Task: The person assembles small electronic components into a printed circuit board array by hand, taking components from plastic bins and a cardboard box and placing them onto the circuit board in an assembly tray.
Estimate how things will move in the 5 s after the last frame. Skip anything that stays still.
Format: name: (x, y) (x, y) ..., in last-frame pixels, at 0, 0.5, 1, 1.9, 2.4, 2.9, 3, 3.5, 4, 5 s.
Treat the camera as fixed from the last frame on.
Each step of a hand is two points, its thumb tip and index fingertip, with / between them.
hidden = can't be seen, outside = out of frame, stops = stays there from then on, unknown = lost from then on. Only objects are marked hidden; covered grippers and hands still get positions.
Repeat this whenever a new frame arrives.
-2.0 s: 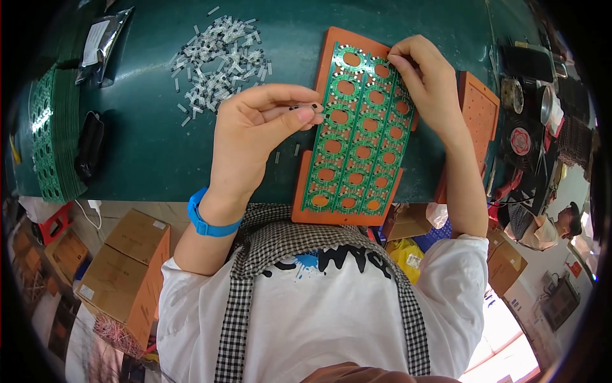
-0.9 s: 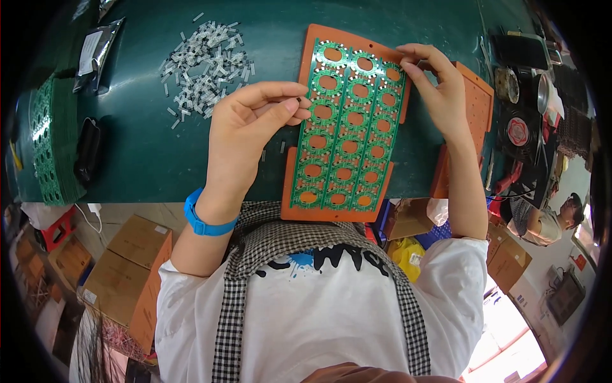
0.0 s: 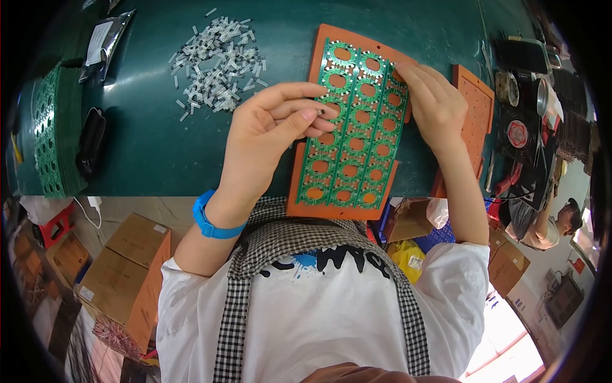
handful of small clear and black components: (320, 113) (322, 126) (321, 122) (319, 114) (329, 133) (343, 148) (345, 152) (345, 146) (337, 146) (314, 128)
left hand: (311, 110)/(323, 89) (318, 117)/(326, 94) (272, 87)/(267, 68) (308, 114)/(305, 83) (321, 129)/(322, 98) (338, 145)/(341, 112) (339, 148)/(344, 117) (339, 148)/(344, 123) (331, 143)/(333, 102) (306, 124)/(306, 99)
right hand: (404, 79)/(402, 65) (387, 98)/(389, 93) (404, 86)/(408, 83) (401, 88)/(407, 84) (401, 88)/(406, 83) (356, 154)/(357, 127) (356, 157)/(355, 139) (364, 145)/(355, 122) (393, 123)/(391, 111) (395, 110)/(401, 107)

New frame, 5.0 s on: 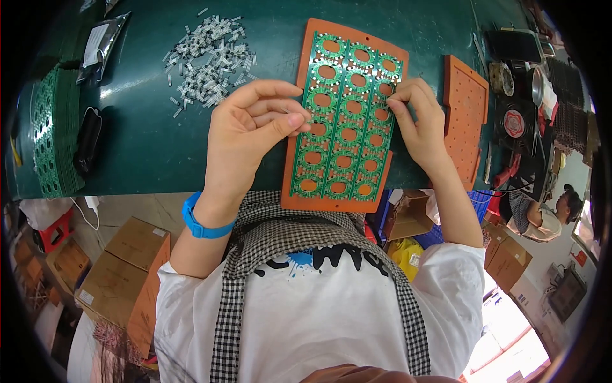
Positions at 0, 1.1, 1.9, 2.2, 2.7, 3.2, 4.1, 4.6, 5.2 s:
handful of small clear and black components: (306, 120) (349, 158) (295, 127) (294, 126) (312, 133) (317, 146) (326, 170) hidden hidden
left hand: (297, 116)/(298, 92) (342, 157)/(345, 135) (288, 125)/(287, 103) (284, 124)/(281, 99) (302, 133)/(301, 102) (328, 166)/(338, 140) (320, 163)/(325, 140) (319, 173)/(325, 148) (267, 126)/(266, 119)
right hand: (388, 102)/(395, 99) (370, 154)/(371, 145) (391, 129)/(394, 124) (386, 129)/(390, 123) (382, 138)/(382, 129) (376, 157)/(378, 150) (378, 165)/(379, 152) (374, 184)/(377, 177) (378, 177)/(381, 173)

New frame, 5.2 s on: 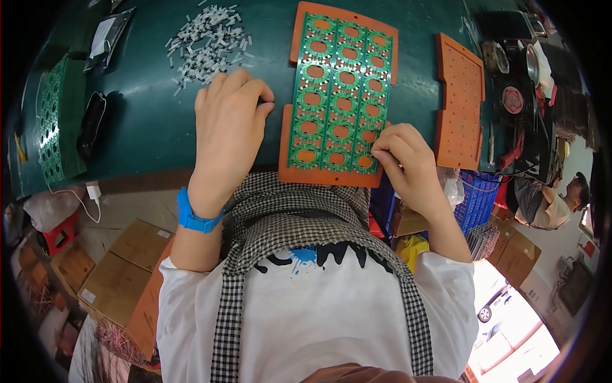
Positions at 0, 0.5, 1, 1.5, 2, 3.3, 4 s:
orange assembly tray with green circuit board: (341, 90) (341, 90) (341, 90) (396, 112) (361, 110) (348, 109) (348, 109)
left hand: (264, 105)/(263, 98) (253, 101)/(256, 92) (212, 64)/(216, 54) (227, 68)/(227, 50) (278, 89)/(274, 64) (274, 80)/(276, 66) (245, 66)/(241, 53)
right hand: (379, 153)/(382, 149) (375, 159)/(377, 154) (361, 200)/(366, 194) (456, 193)/(447, 171) (352, 23)/(352, 30) (348, 43)/(352, 37) (352, 54)/(353, 52)

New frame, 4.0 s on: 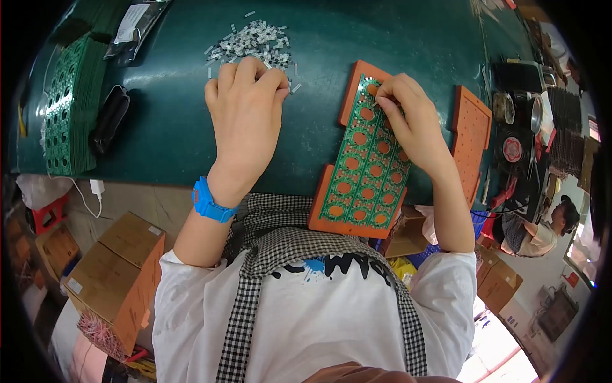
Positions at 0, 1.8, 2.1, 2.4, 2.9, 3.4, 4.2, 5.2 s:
left hand: (282, 92)/(282, 78) (330, 146)/(364, 101) (287, 89)/(286, 77) (290, 85)/(288, 82) (311, 121)/(317, 106) (345, 147)/(351, 126) (266, 95)/(260, 92) (320, 129)/(326, 106)
right hand: (384, 100)/(386, 97) (347, 151)/(348, 139) (376, 125)/(381, 121) (373, 127)/(377, 122) (372, 131)/(375, 127) (360, 163)/(365, 150) (364, 152)/(368, 149) (359, 162)/(366, 158)

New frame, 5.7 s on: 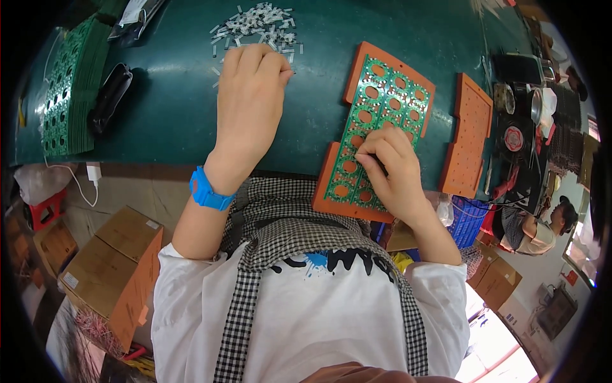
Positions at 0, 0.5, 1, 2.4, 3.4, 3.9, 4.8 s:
handful of small clear and black components: hidden hidden hidden (308, 104) (338, 136) (328, 124) (346, 150)
left hand: (286, 75)/(283, 71) (330, 154)/(336, 126) (271, 85)/(261, 60) (303, 105)/(302, 104) (336, 139)/(336, 134) (324, 125)/(324, 122) (346, 151)/(347, 150)
right hand: (361, 157)/(366, 154) (359, 167)/(363, 159) (360, 178)/(362, 174) (353, 183)/(356, 177) (385, 171)/(385, 166) (376, 186)/(380, 181) (381, 170)/(379, 154)

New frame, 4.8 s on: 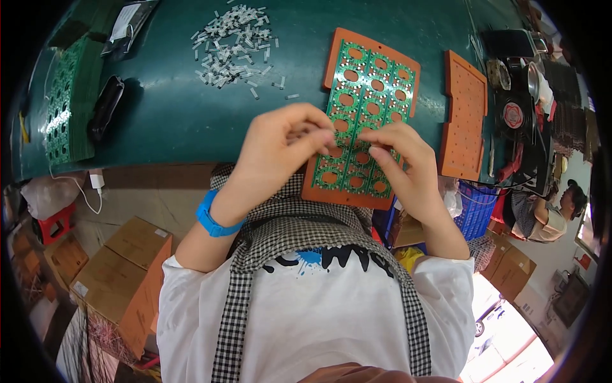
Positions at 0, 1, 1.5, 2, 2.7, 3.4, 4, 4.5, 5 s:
handful of small clear and black components: (331, 136) (321, 126) (332, 134) (350, 148) (326, 118) (352, 138) (332, 113) (337, 117) (351, 125)
left hand: (330, 137)/(332, 136) (318, 123)/(316, 121) (327, 128)/(329, 125) (345, 145)/(347, 143) (318, 114)/(323, 114) (346, 133)/(350, 132) (326, 110)/(328, 111) (332, 113)/(335, 112) (344, 123)/(348, 119)
right hand: (370, 154)/(365, 136) (373, 151)/(377, 146) (371, 161)/(372, 148) (356, 154)/(363, 147) (382, 125)/(386, 121) (360, 148)/(363, 130) (388, 103)/(391, 98) (382, 109)/(387, 103) (363, 124)/(366, 115)

